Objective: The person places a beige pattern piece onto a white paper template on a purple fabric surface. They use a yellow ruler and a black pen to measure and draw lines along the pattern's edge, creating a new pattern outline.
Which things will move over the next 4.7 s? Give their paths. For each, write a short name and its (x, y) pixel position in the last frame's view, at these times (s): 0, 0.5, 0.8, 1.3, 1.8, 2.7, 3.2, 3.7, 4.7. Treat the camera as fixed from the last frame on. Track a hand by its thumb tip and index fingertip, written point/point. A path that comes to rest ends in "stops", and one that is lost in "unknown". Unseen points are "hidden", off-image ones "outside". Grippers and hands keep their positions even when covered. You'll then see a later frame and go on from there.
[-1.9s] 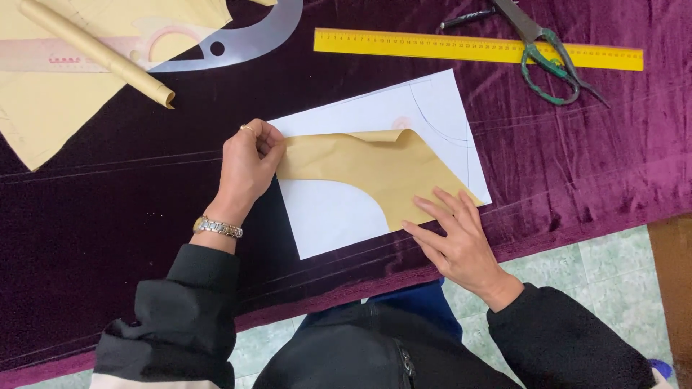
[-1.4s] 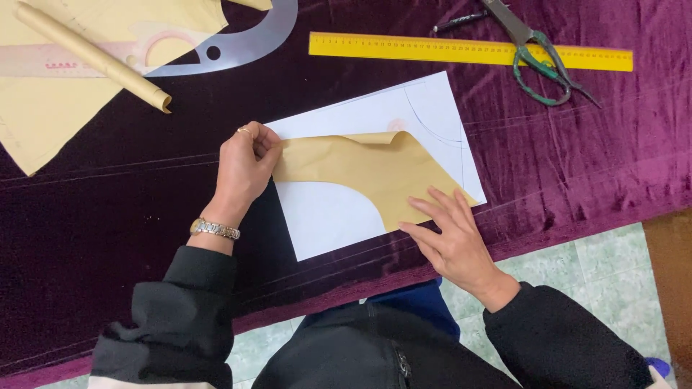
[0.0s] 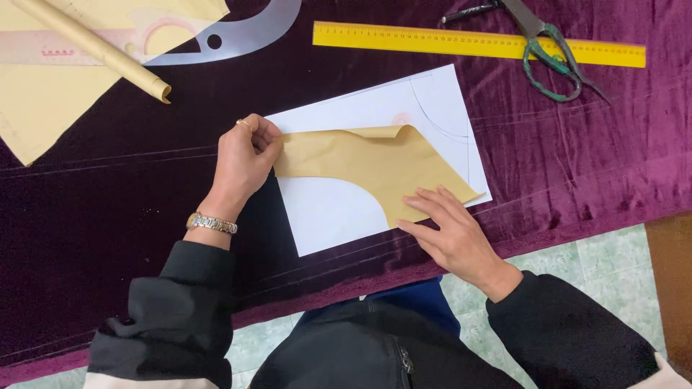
left hand: (274, 147)/(278, 139) (274, 147)/(279, 138) (276, 147)/(280, 139) (276, 148)/(279, 140) (274, 146)/(278, 143) (277, 142)/(279, 144) (285, 150)/(293, 150) (282, 171)/(291, 152) (283, 170)/(288, 161)
right hand: (413, 231)/(397, 225) (423, 223)/(399, 221) (423, 221)/(400, 218) (412, 225)/(399, 222) stops

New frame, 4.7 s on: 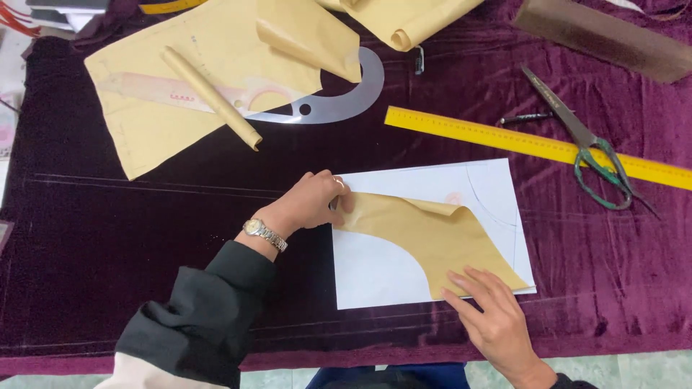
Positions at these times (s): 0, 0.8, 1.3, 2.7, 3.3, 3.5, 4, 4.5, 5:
beige curved pattern piece: (441, 239) (436, 239) (436, 239) (439, 244) (435, 244) (429, 237) (423, 235) (419, 231) (421, 237)
green-handled scissors: (585, 139) (585, 139) (585, 139) (585, 139) (585, 139) (585, 139) (587, 135) (577, 130) (623, 90)
left hand: (339, 222)/(345, 214) (340, 220)/(345, 216) (337, 219)/(345, 214) (343, 225)/(346, 214) (361, 238)/(362, 226) (428, 269)/(414, 211) (442, 290)/(416, 204) (389, 257)/(410, 203) (387, 255)/(419, 205)
right hand: (459, 301)/(443, 291) (460, 300)/(443, 292) (459, 297)/(443, 290) (455, 300)/(440, 293) (451, 306)/(445, 295) (450, 307)/(442, 293) (591, 150)/(600, 134) (568, 138)/(588, 135) (610, 97)/(623, 87)

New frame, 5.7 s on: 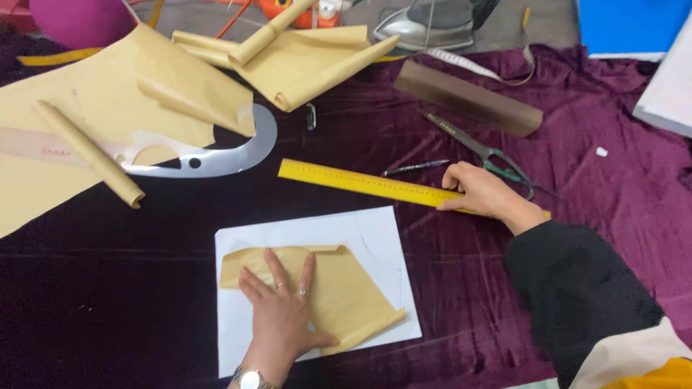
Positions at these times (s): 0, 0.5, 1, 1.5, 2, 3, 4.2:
yellow ruler: (411, 192) (422, 197) (320, 243) (341, 304) (368, 310) (381, 295) (371, 308)
left hand: (340, 344)/(312, 257) (340, 342)/(314, 257) (332, 348)/(308, 261) (340, 346)/(303, 260) (342, 336)/(295, 259) (340, 340)/(293, 277) (327, 339)/(319, 283)
right hand: (440, 210)/(449, 191) (441, 200)/(445, 198) (375, 287)/(375, 262) (380, 330)/(370, 300) (411, 342)/(395, 305) (430, 322)/(409, 291) (400, 335)/(370, 315)

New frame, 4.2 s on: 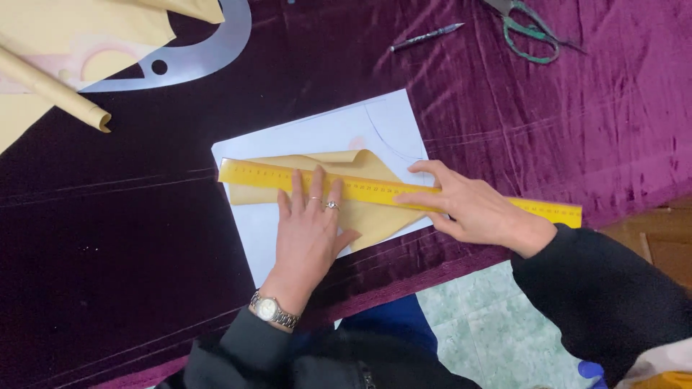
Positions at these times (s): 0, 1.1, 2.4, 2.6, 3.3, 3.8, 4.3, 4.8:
left hand: (355, 234)/(337, 181) (347, 218)/(342, 183) (332, 154)/(331, 151) (332, 153)/(333, 151) (370, 225)/(371, 224) (370, 241)/(374, 231) (369, 242)/(377, 231) (317, 167)/(311, 133)
right hand: (431, 215)/(398, 202) (416, 244)/(413, 229) (426, 227)/(430, 217) (427, 227)/(431, 217) (434, 228)/(432, 217) (447, 230)/(441, 218) (413, 239)/(410, 227) (396, 249)/(388, 235)

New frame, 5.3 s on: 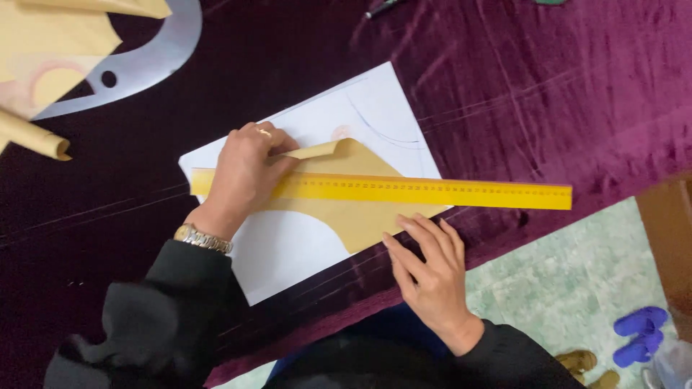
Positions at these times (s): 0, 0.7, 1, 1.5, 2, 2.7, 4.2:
beige curved pattern piece: (330, 196) (330, 195) (330, 195) (330, 195) (337, 198) (338, 198) (350, 195)
yellow ruler: (381, 189) (381, 189) (381, 189) (381, 189) (381, 189) (381, 189) (363, 194)
left hand: (291, 156)/(293, 156) (291, 159)/(296, 157) (296, 158)/(297, 157) (296, 160)/(297, 159) (351, 236)/(342, 233) (347, 251)/(342, 235) (362, 247)/(305, 176)
right hand: (394, 249)/(384, 238) (397, 246)/(387, 235) (398, 247)/(388, 235) (400, 246)/(389, 234) (401, 246)/(389, 235) (399, 248)/(387, 237) (367, 159)/(373, 156)

